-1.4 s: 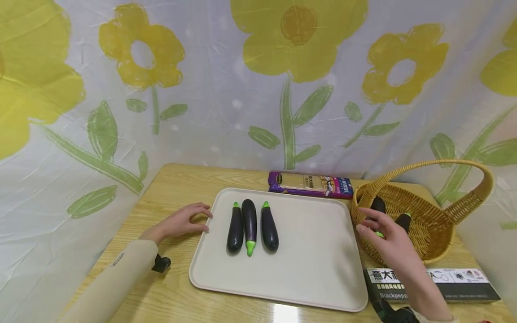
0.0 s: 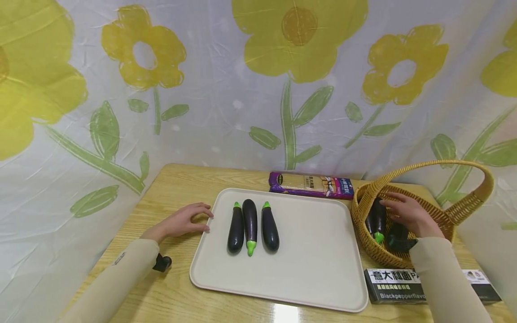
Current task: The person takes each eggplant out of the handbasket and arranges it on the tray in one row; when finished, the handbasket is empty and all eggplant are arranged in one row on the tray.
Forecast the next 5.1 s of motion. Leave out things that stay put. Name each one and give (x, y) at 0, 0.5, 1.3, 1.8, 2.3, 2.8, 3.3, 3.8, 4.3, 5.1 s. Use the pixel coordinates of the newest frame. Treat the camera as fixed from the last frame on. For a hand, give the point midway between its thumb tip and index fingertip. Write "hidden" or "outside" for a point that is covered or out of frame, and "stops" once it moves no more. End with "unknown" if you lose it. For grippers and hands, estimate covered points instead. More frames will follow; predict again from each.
dark purple eggplant: (378, 219) (378, 220) (385, 216) (392, 215) (390, 226) (378, 235) (342, 229) (310, 228) (290, 222) (283, 224)
right hand: (375, 195) (365, 204) (370, 201) (379, 197) (382, 208) (371, 217) (332, 212) (296, 215) (278, 212) (273, 215)

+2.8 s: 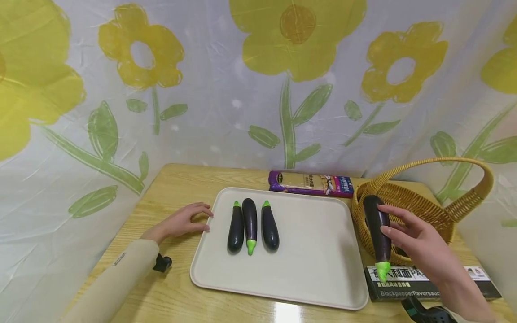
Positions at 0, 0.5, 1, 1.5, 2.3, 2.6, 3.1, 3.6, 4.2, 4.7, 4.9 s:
dark purple eggplant: (378, 233) (342, 228) (310, 227) (289, 221) (283, 223) (280, 225) stops
right hand: (371, 215) (331, 210) (296, 214) (277, 210) (273, 214) (271, 215) (269, 215) (272, 215) (282, 228) (306, 236) (320, 234)

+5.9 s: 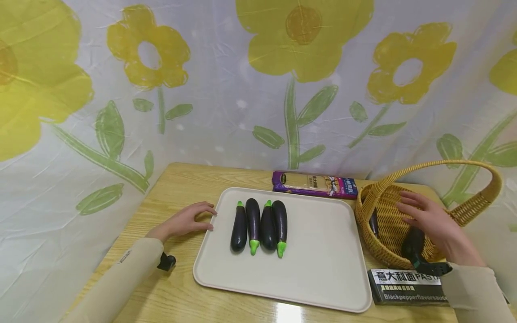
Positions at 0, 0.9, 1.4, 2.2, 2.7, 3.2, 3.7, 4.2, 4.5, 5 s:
dark purple eggplant: (373, 223) (373, 223) (374, 223) (382, 223) (383, 220) (399, 215) (413, 213) (416, 215) (399, 211) (335, 219)
right hand: (389, 196) (368, 201) (361, 207) (370, 206) (372, 206) (384, 200) (400, 197) (404, 201) (389, 199) (325, 205)

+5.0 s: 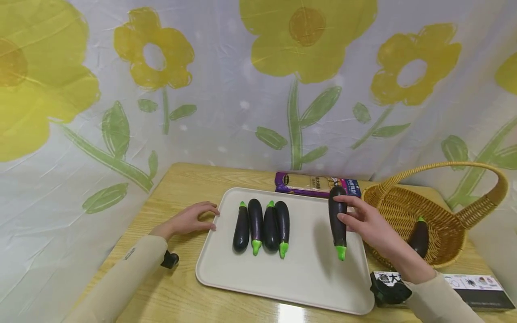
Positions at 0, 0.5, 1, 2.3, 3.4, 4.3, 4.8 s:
dark purple eggplant: (338, 220) (307, 232) (297, 227) stops
right hand: (328, 206) (296, 217) (289, 214) (289, 221) (310, 237) (380, 209) (417, 203)

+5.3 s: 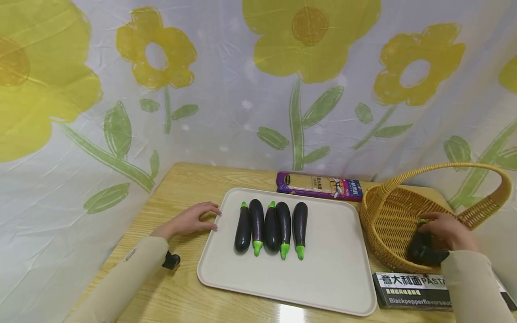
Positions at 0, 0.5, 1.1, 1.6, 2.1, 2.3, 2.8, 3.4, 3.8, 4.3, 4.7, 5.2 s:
dark purple eggplant: (419, 241) (413, 234) (412, 231) (413, 228) (414, 226) (415, 222) (414, 233) (401, 244) (365, 236) (327, 237) (318, 234) (314, 234)
right hand: (410, 221) (403, 215) (395, 222) unknown

